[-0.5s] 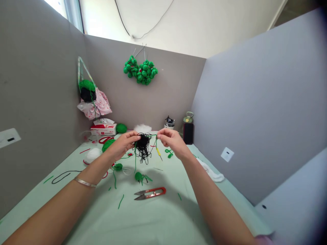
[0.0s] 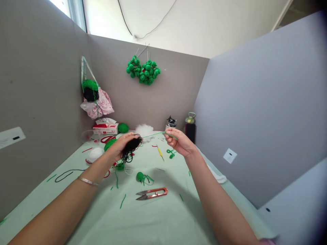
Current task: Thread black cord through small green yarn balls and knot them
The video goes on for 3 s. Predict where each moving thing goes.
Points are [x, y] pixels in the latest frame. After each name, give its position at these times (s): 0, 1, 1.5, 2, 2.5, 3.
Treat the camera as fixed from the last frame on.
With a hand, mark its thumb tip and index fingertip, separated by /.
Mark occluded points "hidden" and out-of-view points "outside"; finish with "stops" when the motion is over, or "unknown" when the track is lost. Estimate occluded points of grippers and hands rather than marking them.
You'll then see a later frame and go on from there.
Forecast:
tangled black yarn bundle: [131, 148] [138, 157] [135, 152] [131, 145] [127, 138] [131, 140]
loose green yarn strand: [157, 133] [196, 159] stops
left hand: [140, 137]/[138, 139] [149, 146]/[146, 149] [146, 146]/[142, 147] unknown
right hand: [167, 132]/[168, 131] [155, 139]/[154, 143] [164, 131]/[164, 133] [188, 123]/[188, 125] [158, 151]/[156, 154] [143, 148]/[141, 153]

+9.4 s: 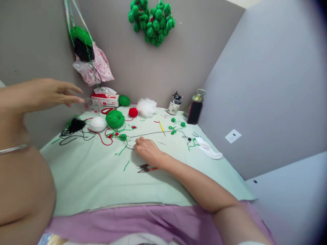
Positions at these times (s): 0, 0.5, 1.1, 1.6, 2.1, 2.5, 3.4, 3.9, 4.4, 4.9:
length of black cord: [148, 134] [157, 124] [151, 132] [152, 135] [152, 133] [153, 138] [152, 136] stops
left hand: [89, 99]/[86, 96] [156, 119]/[152, 124] [150, 120]/[152, 122] [141, 124]/[146, 122] [152, 137]/[155, 136] [147, 134]/[151, 129] [146, 139]/[152, 131] stops
right hand: [138, 149]/[139, 152] [159, 118]/[159, 122] [159, 134]/[158, 137] [161, 142]/[160, 143] [155, 132]/[156, 132] [159, 132]/[156, 133] [154, 134]/[149, 136] [154, 135]/[149, 137] stops

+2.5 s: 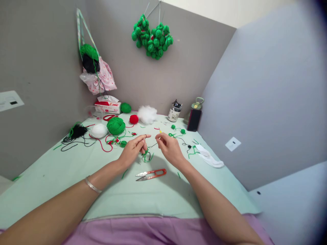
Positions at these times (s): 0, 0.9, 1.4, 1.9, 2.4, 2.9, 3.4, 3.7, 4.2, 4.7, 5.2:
length of black cord: [153, 145] [152, 143] [151, 144] [150, 142] [150, 142] [150, 140] [149, 142] [150, 134] [150, 143] [165, 137] [166, 134]
left hand: [147, 141]/[151, 136] [146, 147]/[152, 138] [146, 147]/[152, 138] [147, 145]/[152, 138] [145, 146]/[154, 139] [147, 142]/[151, 141] [147, 141]/[147, 144] [139, 135]/[137, 137] [142, 134]/[143, 134] [153, 156]/[149, 163] [144, 143]/[142, 150]
right hand: [158, 140]/[155, 140] [153, 142]/[149, 143] [153, 143]/[149, 144] [153, 142]/[149, 144] [152, 143]/[150, 146] [153, 141]/[151, 144] [153, 143]/[150, 145] [160, 139]/[158, 140] [157, 143]/[155, 144] [184, 122]/[185, 123] [202, 118]/[206, 121]

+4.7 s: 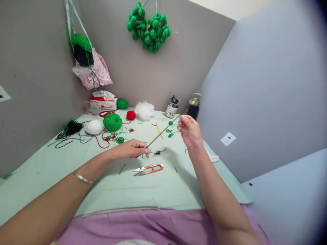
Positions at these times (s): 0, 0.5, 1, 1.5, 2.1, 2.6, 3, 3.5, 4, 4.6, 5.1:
length of black cord: [162, 132] [163, 130] [165, 131] [144, 144] [155, 126] [163, 121] [162, 139] [153, 144] [158, 124] [157, 120] [145, 147]
left hand: [150, 151]/[147, 158] [141, 138]/[139, 145] [131, 131]/[130, 137] [145, 139]/[144, 146] [136, 130]/[134, 136] [125, 122]/[125, 127] [135, 128]/[135, 127] [146, 136]/[143, 142] [117, 116]/[114, 118] [104, 108]/[99, 111] [148, 141]/[143, 146]
right hand: [182, 117]/[183, 118] [199, 114]/[203, 117] [201, 119]/[205, 124] [145, 144]/[144, 144] [173, 121]/[173, 125] [194, 117]/[194, 120] [170, 126]/[170, 130] [158, 133]/[155, 134] [199, 126]/[202, 124] [210, 126]/[212, 125] [150, 138]/[145, 140]

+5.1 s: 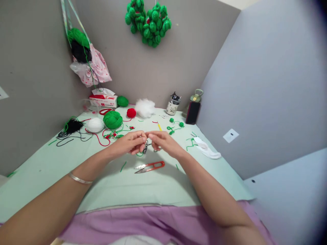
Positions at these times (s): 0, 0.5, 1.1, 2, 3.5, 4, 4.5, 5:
length of black cord: [146, 145] [163, 138] [163, 139] [160, 142] [160, 141] [152, 145] [147, 150] [146, 150]
small green crocheted ball with tail: [143, 145] [143, 145] [143, 145] [143, 145] [135, 145] [134, 122] [142, 129] [146, 133]
left hand: [148, 139]/[144, 144] [144, 137]/[144, 141] [134, 123]/[134, 124] [143, 136]/[141, 138] [136, 146]/[139, 144] [131, 120]/[131, 120] [140, 127]/[140, 128] [145, 133]/[144, 131]
right hand: [150, 135]/[146, 138] [168, 121]/[167, 126] [163, 125]/[164, 130] [165, 124]/[163, 128] [179, 120]/[175, 119] [159, 129]/[155, 128] [150, 139]/[148, 141] [149, 138]/[149, 142]

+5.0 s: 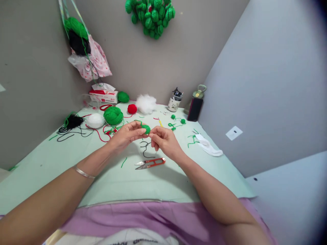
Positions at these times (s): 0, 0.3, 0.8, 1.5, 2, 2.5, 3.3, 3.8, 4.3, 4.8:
left hand: [146, 129]/[144, 127] [132, 114]/[133, 116] [143, 126]/[143, 127] [145, 127]/[144, 127] [145, 129]/[147, 120] [147, 133]/[150, 123] [148, 133]/[151, 126] [148, 133]/[151, 126] [149, 133]/[151, 127] [149, 137]/[152, 129]

